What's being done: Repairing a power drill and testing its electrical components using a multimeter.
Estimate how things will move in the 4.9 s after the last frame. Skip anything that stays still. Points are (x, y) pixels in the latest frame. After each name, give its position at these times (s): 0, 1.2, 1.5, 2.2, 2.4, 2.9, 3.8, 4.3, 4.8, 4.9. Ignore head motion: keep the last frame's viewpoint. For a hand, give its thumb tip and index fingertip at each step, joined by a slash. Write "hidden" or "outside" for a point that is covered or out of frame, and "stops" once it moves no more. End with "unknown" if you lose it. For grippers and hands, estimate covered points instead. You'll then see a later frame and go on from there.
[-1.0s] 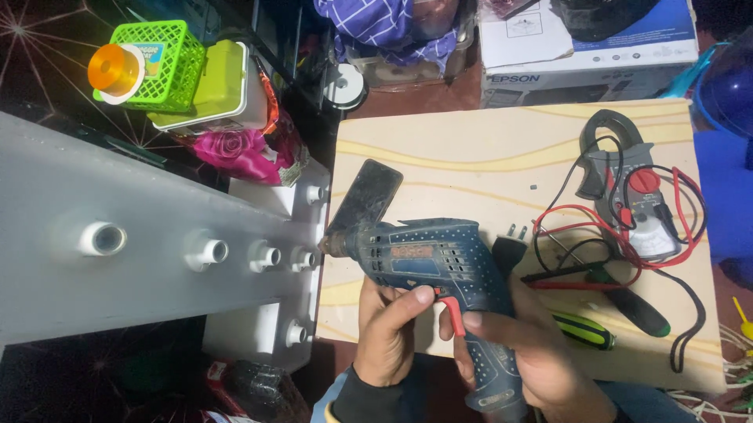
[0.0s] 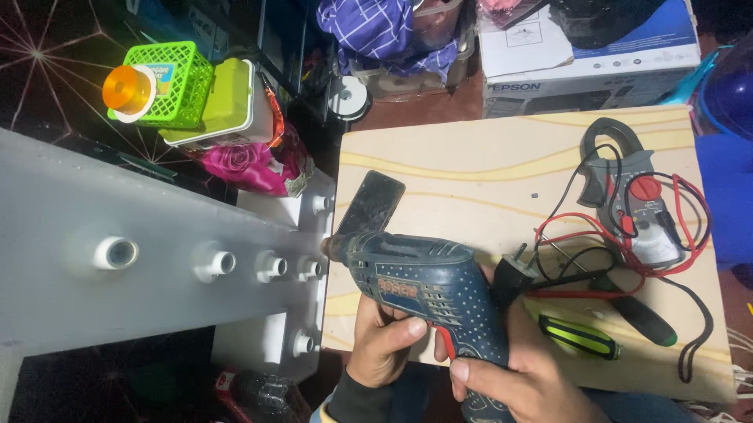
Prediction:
blue Bosch power drill: (426, 288) (436, 287) (439, 286) (440, 285) (441, 286) (436, 287) (435, 291) (433, 283) (437, 279) (440, 273)
left hand: (420, 324)/(427, 280) (445, 322)/(436, 279) (441, 323)/(428, 272) (452, 321)/(419, 267) (452, 321)/(416, 265) (446, 323)/(429, 272) (448, 325)/(418, 270) (443, 321)/(428, 273) (410, 306)/(422, 270) (411, 296)/(410, 253)
right hand: (457, 369)/(473, 270) (473, 353)/(464, 313) (478, 350)/(463, 319) (475, 348)/(462, 311) (476, 350)/(464, 308) (470, 349)/(464, 307) (473, 358)/(465, 307) (465, 350)/(457, 316) (485, 327)/(451, 307) (499, 312)/(461, 300)

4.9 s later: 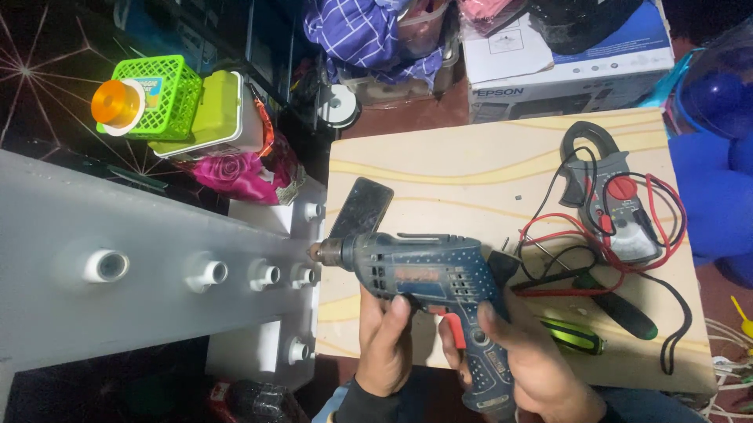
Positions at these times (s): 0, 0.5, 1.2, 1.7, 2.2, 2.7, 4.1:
blue Bosch power drill: (428, 274) (433, 275) (432, 268) (433, 277) (433, 276) (433, 277) (452, 280)
left hand: (400, 297)/(399, 255) (416, 287)/(406, 254) (416, 284)/(398, 253) (408, 292)/(397, 249) (409, 293)/(401, 257) (411, 291)/(405, 258) (460, 319)/(406, 253)
right hand: (486, 310)/(450, 300) (485, 308)/(451, 305) (486, 331)/(467, 290) (483, 346)/(456, 303) (495, 327)/(460, 291) (499, 301)/(454, 297) (515, 305)/(486, 299)

